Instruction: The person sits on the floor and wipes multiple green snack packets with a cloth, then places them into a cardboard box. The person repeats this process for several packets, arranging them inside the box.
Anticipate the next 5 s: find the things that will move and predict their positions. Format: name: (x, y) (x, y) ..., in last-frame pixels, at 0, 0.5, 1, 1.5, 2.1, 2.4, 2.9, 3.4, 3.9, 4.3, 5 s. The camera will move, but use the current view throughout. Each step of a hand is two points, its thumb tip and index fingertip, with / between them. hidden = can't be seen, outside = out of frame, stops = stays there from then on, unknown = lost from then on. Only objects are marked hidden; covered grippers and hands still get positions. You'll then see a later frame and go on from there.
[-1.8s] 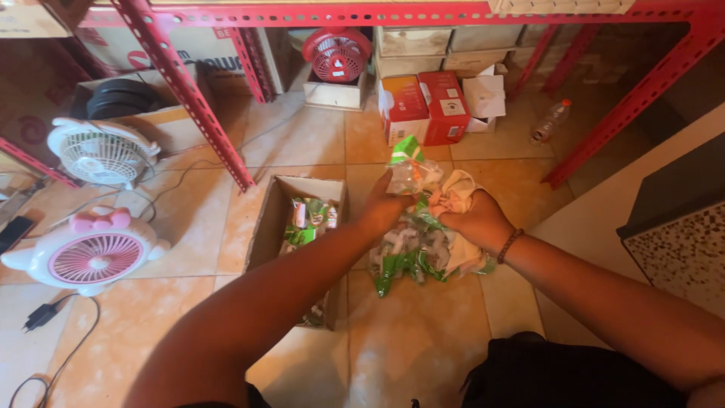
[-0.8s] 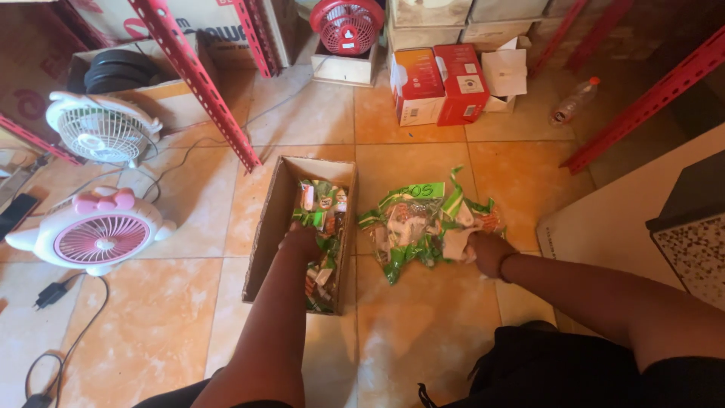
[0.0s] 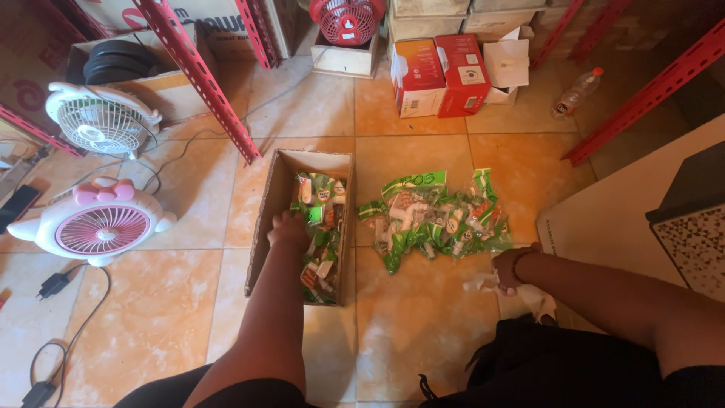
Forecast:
pale pink cloth: (510, 289) (505, 286) (504, 290) (483, 283) (466, 267) (423, 240) (435, 273) (420, 252) (369, 231) (364, 253) (356, 248)
open brown cardboard box: (301, 227) (310, 233) (303, 241) (314, 254) (305, 249) stops
green and clear plastic packet: (321, 243) (319, 255) (308, 257) (301, 225) (316, 255) (323, 250) (369, 250) (367, 201) (390, 211) (407, 215) (411, 216)
left hand: (302, 235)/(296, 220) (305, 245)/(295, 215) (297, 239)/(295, 234) (283, 207)/(293, 201) (306, 240)/(301, 236) (330, 232)/(330, 219) (329, 177)/(358, 180) (364, 216)/(353, 193) (361, 195)/(395, 186) (362, 231)/(385, 226) (396, 231)/(402, 217)
right hand: (517, 282)/(511, 266) (492, 253)/(479, 268) (488, 288)/(486, 290) (484, 291)/(472, 282) (470, 277)/(450, 262) (423, 265)/(418, 235) (386, 256)/(384, 234) (416, 199)/(411, 201) (400, 232)/(395, 214) (380, 307)/(353, 272) (386, 315)/(361, 286)

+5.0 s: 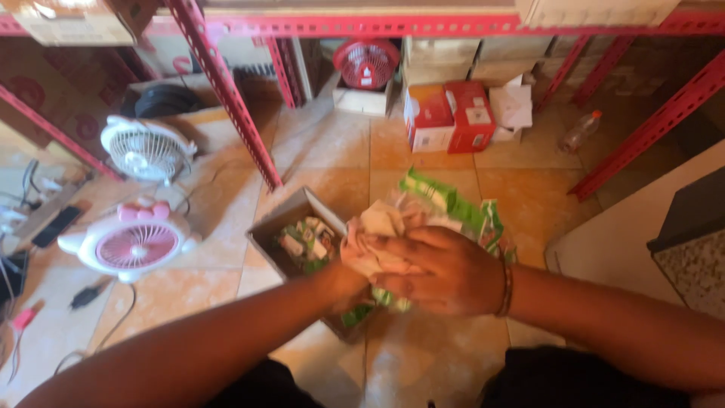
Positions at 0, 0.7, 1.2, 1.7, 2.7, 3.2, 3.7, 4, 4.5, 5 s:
pale pink cloth: (374, 240) (360, 273) (482, 257) (439, 296) (431, 306) (463, 270) (550, 269) (534, 283) (545, 292) (549, 304)
green and clear plastic packet: (421, 232) (422, 236) (437, 245) (410, 227) (379, 228) (428, 228) (519, 211) (513, 219) (495, 232) (516, 255)
left hand: (408, 243)/(414, 233) (381, 250)/(394, 246) (389, 257)/(406, 240) (380, 241)/(382, 235) (381, 246)/(377, 234) (385, 259)/(380, 256) (353, 279)/(346, 278) (363, 271)/(355, 262) (346, 325)/(345, 310) (368, 313)/(365, 294)
right hand: (397, 296)/(377, 272) (406, 310)/(384, 300) (466, 199)/(455, 179) (430, 260)/(409, 219) (407, 257)/(406, 269) (466, 232)/(451, 232) (534, 228)/(542, 236) (522, 243)/(533, 239) (568, 287)/(534, 258) (545, 308)/(532, 280)

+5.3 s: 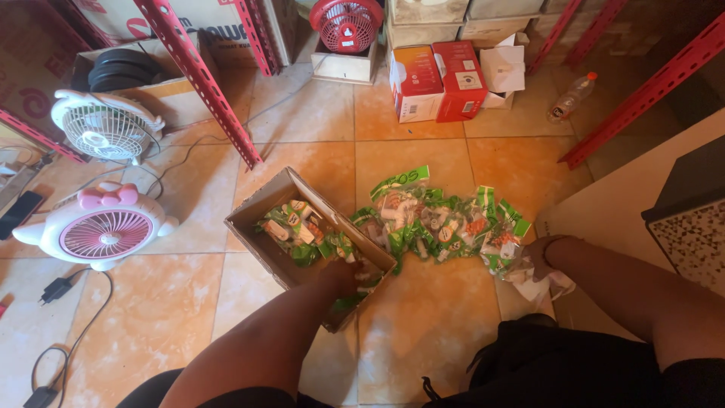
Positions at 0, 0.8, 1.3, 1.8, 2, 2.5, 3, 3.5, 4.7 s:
pale pink cloth: (539, 280) (556, 308) (452, 225) (442, 197) (424, 235) (412, 264) (424, 264) (440, 256) (444, 226)
green and clear plastic packet: (356, 278) (319, 253) (348, 214) (378, 260) (395, 270) (377, 265) (399, 267) (399, 265) (356, 186)
left hand: (352, 291)/(362, 271) (339, 243)/(335, 244) (327, 197)/(357, 181) (377, 212)/(413, 260) (383, 208)/(389, 278) (405, 226)/(383, 215) (388, 243)/(393, 238) (403, 244)/(408, 242) (349, 198)/(349, 197)
right hand: (537, 289)/(525, 260) (530, 302)/(528, 285) (496, 251)/(469, 226) (399, 263)/(396, 196) (395, 324)/(369, 321) (420, 243)/(392, 205) (406, 251)/(370, 213) (438, 223)/(400, 190) (450, 183)/(430, 195)

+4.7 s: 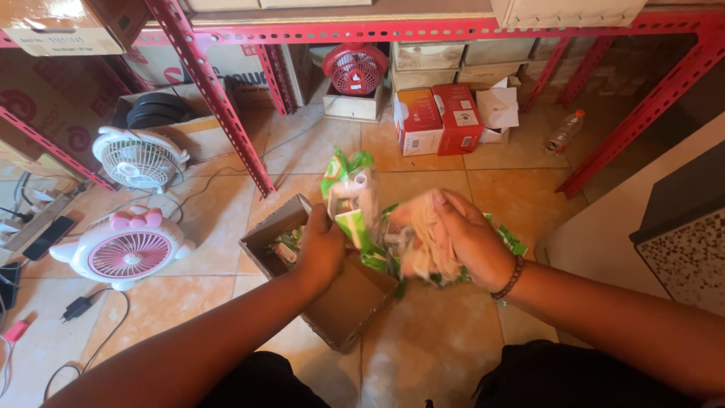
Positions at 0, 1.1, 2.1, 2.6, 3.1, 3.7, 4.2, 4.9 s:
pale pink cloth: (428, 236) (456, 216) (455, 252) (462, 235) (463, 221) (351, 237) (370, 252) hidden
green and clear plastic packet: (351, 204) (451, 228) (438, 242) stops
green and clear plastic packet: (307, 246) (307, 246) (310, 238) (302, 249) (323, 240) (364, 257) (365, 227) (398, 264)
left hand: (346, 215)/(346, 215) (320, 222)/(333, 239) (349, 256)/(327, 256) (298, 237)/(293, 232) (318, 238)/(311, 232) (364, 265)/(367, 244) (348, 249)/(347, 216) (372, 261)/(386, 223)
right hand: (431, 197)/(416, 210) (459, 234)/(451, 215) (472, 276)/(445, 243) (461, 271)/(455, 226) (468, 234)/(470, 199) (375, 272)/(351, 247) (398, 300)/(391, 294) (447, 228)/(430, 226)

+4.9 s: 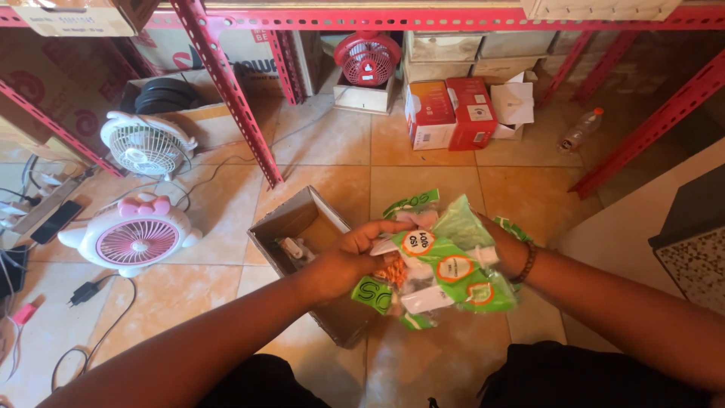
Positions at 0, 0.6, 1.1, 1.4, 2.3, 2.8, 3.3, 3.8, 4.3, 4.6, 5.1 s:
pale pink cloth: hidden hidden (453, 271) (458, 256) (372, 334) (449, 197) (481, 309) (541, 255) (558, 248) (561, 262) (564, 237)
green and clear plastic packet: (436, 266) (431, 252) (393, 230) (409, 256) (421, 255) (394, 263) (430, 239) (514, 194) (499, 213) (496, 231) (516, 250)
green and clear plastic packet: (296, 250) (296, 250) (296, 250) (296, 250) (296, 250) (296, 250) (296, 250) (296, 250) (296, 250) (311, 233) (311, 227)
left hand: (393, 259)/(407, 220) (387, 240)/(390, 222) (350, 227)/(357, 223) (380, 260)/(379, 245) (374, 268)/(388, 280) (376, 243)/(381, 276) (412, 263)/(407, 227) (350, 242)/(344, 238) (324, 238)/(323, 235) (328, 266)/(312, 247) (326, 246)/(301, 244)
right hand: (467, 228)/(448, 225) (453, 209)/(426, 230) (429, 211)/(417, 241) (435, 224)/(440, 239) (407, 337)/(394, 339) (469, 219)/(451, 197) (426, 266)/(428, 244) (516, 211)/(526, 208) (507, 247)/(505, 224) (509, 268)/(515, 237) (523, 256)/(526, 226)

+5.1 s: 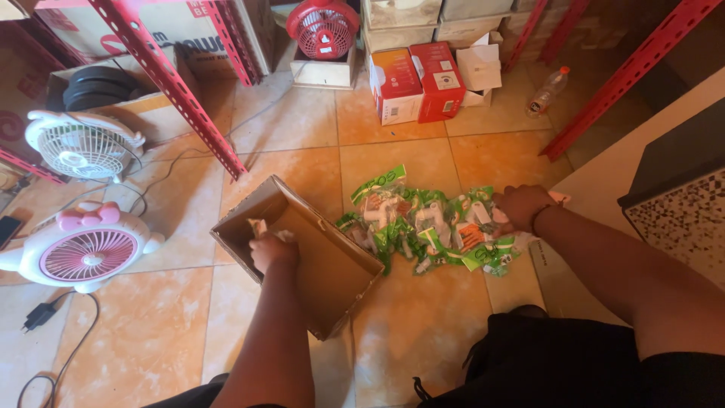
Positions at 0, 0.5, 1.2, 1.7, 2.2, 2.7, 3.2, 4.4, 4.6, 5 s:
pale pink cloth: (538, 210) (533, 209) (402, 198) (346, 238) (438, 224) (396, 274) (384, 248) (416, 313) (421, 294) (506, 262)
green and clear plastic packet: (270, 236) (256, 234) hidden hidden (378, 368) hidden hidden hidden (373, 405) (462, 260)
left hand: (296, 242)/(269, 243) (270, 209)/(263, 177) (348, 241)/(339, 207) (362, 250)/(358, 223) (366, 260)/(368, 214) (362, 228)/(332, 177) (351, 226)/(362, 221) (338, 231)/(372, 225) (354, 235)/(385, 229) (357, 275)/(348, 283)
right hand: (499, 233)/(500, 201) (502, 228)/(503, 201) (418, 204)/(414, 139) (359, 301)/(334, 281) (416, 194)/(406, 178) (392, 257)/(390, 225) (391, 262)/(388, 248) (393, 287)/(387, 276) (404, 277)/(403, 265) (477, 245)/(489, 243)

